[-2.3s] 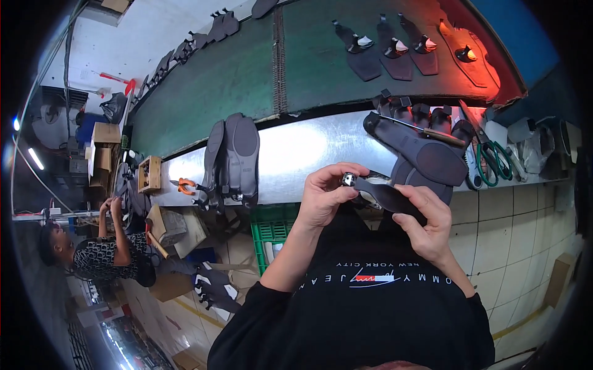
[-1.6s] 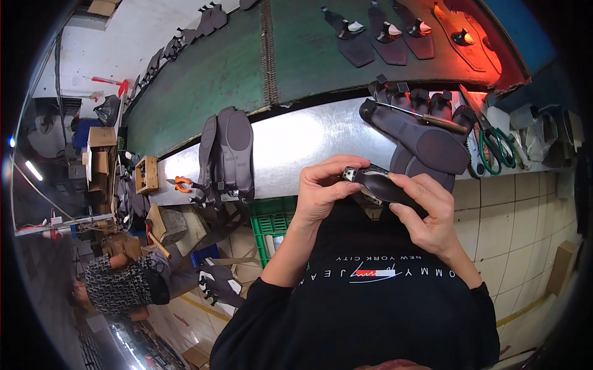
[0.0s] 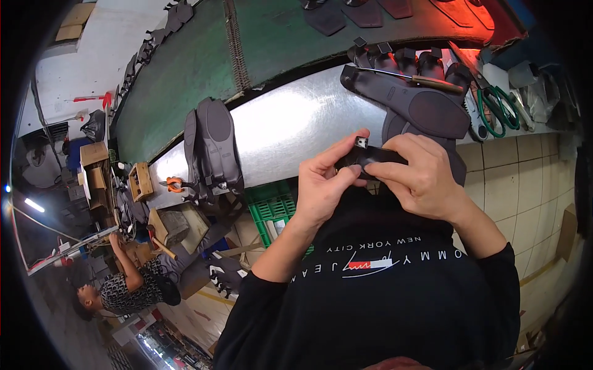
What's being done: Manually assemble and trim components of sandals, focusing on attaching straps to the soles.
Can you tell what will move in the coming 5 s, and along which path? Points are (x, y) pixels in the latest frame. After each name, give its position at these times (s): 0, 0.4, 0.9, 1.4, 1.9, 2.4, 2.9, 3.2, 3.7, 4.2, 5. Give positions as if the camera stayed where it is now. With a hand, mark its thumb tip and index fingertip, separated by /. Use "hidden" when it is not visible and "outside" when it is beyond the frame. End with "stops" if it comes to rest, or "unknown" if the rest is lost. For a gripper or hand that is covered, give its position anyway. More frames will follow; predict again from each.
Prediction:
dark grey sandal sole: (394, 162) (395, 170) (393, 168) (391, 178) (393, 181) (393, 182) (360, 180) (293, 111) (310, 107) (322, 111) (331, 127)
black sandal heel: (359, 155) (359, 157) (357, 157) (353, 171) (352, 180) (352, 182) (290, 179) (279, 174) (300, 173) (308, 187) (297, 180)
metal rod tool with wooden handle: (414, 79) (414, 79) (414, 79) (414, 79) (414, 79) (414, 79) (414, 79) (409, 76) (339, 174) (337, 162) (340, 158)
left hand: (351, 168)/(359, 134) (355, 165)/(361, 136) (354, 165)/(364, 138) (345, 159)/(357, 135) (355, 166)/(369, 158) (360, 174)/(364, 172) (293, 177)/(297, 166) (266, 164)/(272, 150) (282, 149)/(294, 146) (291, 155)/(303, 157) (249, 162)/(292, 163)
right hand: (387, 176)/(380, 168) (386, 190)/(380, 170) (383, 186)/(383, 174) (385, 187)/(387, 170) (382, 182)/(393, 177) (380, 184)/(390, 176) (380, 124)/(380, 129) (409, 79)/(406, 71) (352, 174)/(334, 147) (338, 167)/(324, 149) (341, 164)/(326, 162)

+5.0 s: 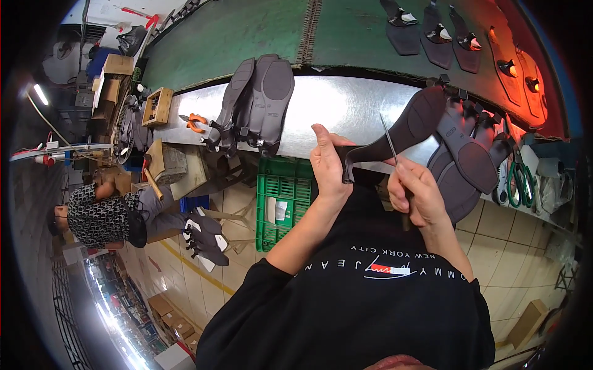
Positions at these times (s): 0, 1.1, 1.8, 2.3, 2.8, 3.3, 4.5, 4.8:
dark grey sandal sole: (400, 134) (375, 98) (351, 97) (326, 119) (320, 124) (333, 121) (253, 97) (253, 97)
black sandal heel: (347, 166) (357, 171) (376, 157) (391, 157) (392, 167) (385, 170) (237, 143) (237, 143)
metal rod tool with wooden handle: (397, 165) (378, 174) (384, 163) (393, 167) (395, 168) (392, 174) (473, 130) (464, 139)
dark grey sandal sole: (401, 30) (401, 30) (401, 30) (401, 30) (401, 30) (401, 30) (401, 30) (383, 30)
black sandal heel: (403, 18) (403, 18) (403, 18) (403, 18) (403, 18) (403, 18) (403, 18) (390, 18)
left hand: (309, 129)/(348, 149) (324, 122)/(372, 143) (340, 125)/(372, 128) (380, 158)/(376, 127) (384, 172)/(375, 135) (378, 164)/(377, 140) (369, 52)/(357, 35) (390, 18)/(376, 9)
right hand: (396, 170)/(381, 162) (382, 182)/(388, 183) (386, 173)/(379, 142) (399, 170)/(386, 145) (401, 171)/(385, 164) (397, 180)/(385, 161) (482, 146)/(481, 130) (474, 144)/(473, 132)

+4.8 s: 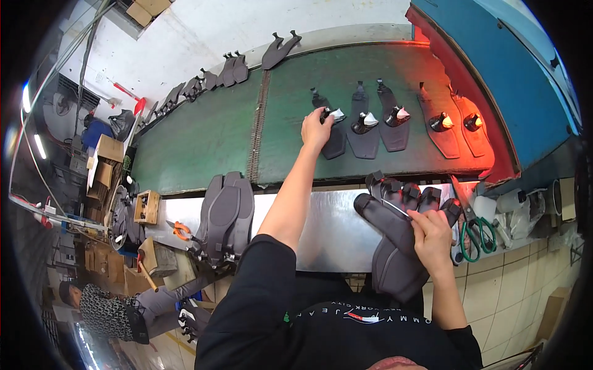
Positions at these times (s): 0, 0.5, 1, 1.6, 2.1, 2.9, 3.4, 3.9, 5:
metal rod tool with wooden handle: (410, 218) (421, 214) (427, 207) stops
dark grey sandal sole: (329, 129) (326, 112) (396, 271) (361, 290) (363, 287) (362, 290) (362, 286) (364, 277) (355, 287)
black sandal heel: (333, 117) (326, 106) (343, 266) (324, 275) (327, 275) (338, 283) (343, 280) (344, 272) (333, 281)
left hand: (333, 116)/(321, 108) (331, 114)/(324, 105) (336, 263)/(340, 247) (327, 280)/(328, 259) (331, 280)/(333, 260) (328, 282)/(341, 270) (327, 282)/(343, 266) (334, 274)/(349, 250) (330, 269)/(341, 241)
right hand: (417, 223)/(414, 213) (424, 231)/(424, 220) (393, 283)/(401, 256) (364, 299)/(362, 276) (366, 295)/(362, 273) (364, 298)/(358, 271) (361, 293)/(357, 273) (364, 285)/(359, 278) (357, 294)/(355, 285)

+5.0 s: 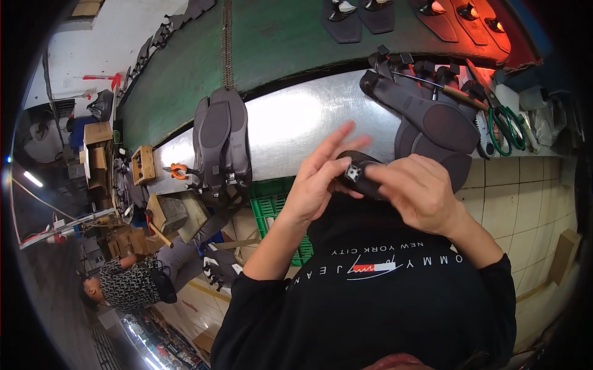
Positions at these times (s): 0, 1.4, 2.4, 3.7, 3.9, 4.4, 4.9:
metal rod tool with wooden handle: (445, 89) (445, 89) (353, 169) (353, 143) (398, 137) (343, 177) (373, 161)
dark grey sandal sole: (382, 178) (313, 77) (285, 45) (386, 77) (356, 56) (356, 67) (353, 51)
black sandal heel: (352, 170) (272, 162) (303, 128) (336, 144) (327, 144) (316, 149) (353, 163)
left hand: (345, 162)/(351, 128) (264, 138)/(272, 131) (274, 110)/(286, 106) (276, 110)/(311, 116) (282, 122)/(303, 105) (297, 117)/(269, 98) (315, 103)/(345, 126)
right hand: (384, 190)/(381, 176) (399, 92)/(408, 82) (359, 166)/(352, 114) (356, 138)/(345, 141) (390, 117)/(371, 130) (348, 182)/(353, 182) (379, 170)/(377, 165)

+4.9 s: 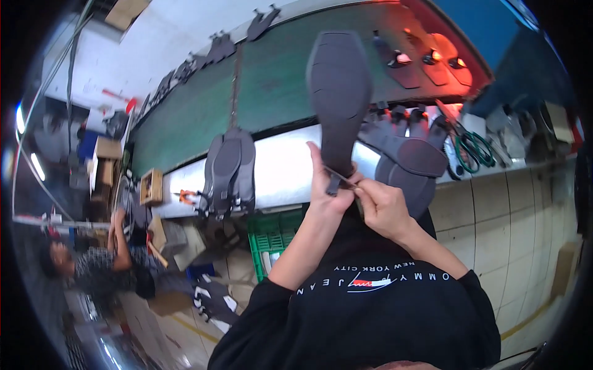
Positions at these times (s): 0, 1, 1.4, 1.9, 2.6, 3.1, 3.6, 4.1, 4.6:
metal rod tool with wooden handle: (354, 185) (403, 124) (389, 130) (408, 131) stops
dark grey sandal sole: (339, 102) (243, 154) stops
black sandal heel: (335, 181) (250, 186) stops
dark grey sandal sole: (330, 74) (330, 74) (310, 81) (289, 70) (365, 172) (361, 186) (363, 187) (360, 191) (361, 193)
black sandal heel: (328, 68) (328, 68) (311, 75) (275, 62) (327, 180) (328, 180) (329, 180) (335, 184) (338, 191)
left hand: (310, 142)/(332, 159) (264, 130)/(252, 122) (309, 77)/(298, 69) (269, 71)/(265, 65) (324, 181)/(321, 165) (327, 189)/(327, 168) (329, 189)/(329, 169) (330, 198)/(333, 176) (328, 206)/(339, 184)
right hand: (358, 192)/(357, 189) (408, 138)/(404, 129) (393, 138)/(393, 133) (389, 135)/(389, 129) (364, 192)/(371, 171) (367, 200)/(363, 174) (368, 199)/(362, 175) (367, 201)/(356, 175) (363, 204)/(353, 180)

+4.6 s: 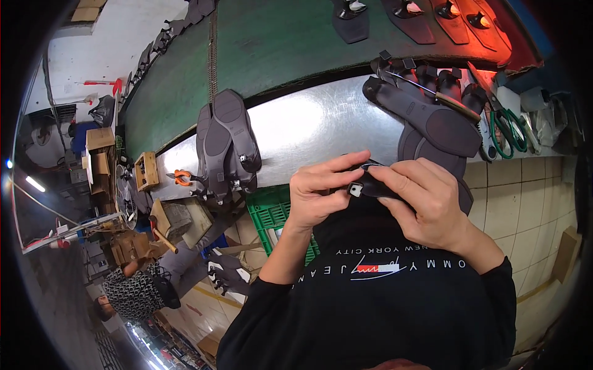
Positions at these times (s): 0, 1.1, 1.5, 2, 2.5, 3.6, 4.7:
metal rod tool with wooden handle: (438, 95) (438, 95) (438, 95) (438, 95) (438, 95) (434, 89) (389, 138)
dark grey sandal sole: (389, 187) (389, 179) (387, 177) (387, 188) (392, 187) (305, 106) (375, 90)
black sandal heel: (360, 181) (361, 167) (356, 165) (354, 184) (357, 189) (290, 163) (343, 174)
left hand: (345, 192)/(360, 170) (357, 176)/(362, 147) (352, 173)/(361, 149) (353, 166)/(368, 158) (366, 179)/(371, 174) (283, 154)/(293, 143) (332, 137)/(349, 135)
right hand: (391, 198)/(381, 171) (385, 197)/(380, 182) (381, 194)/(380, 184) (385, 187)/(395, 179) (383, 190)/(393, 186) (440, 96)/(438, 87) (367, 151)/(375, 156)

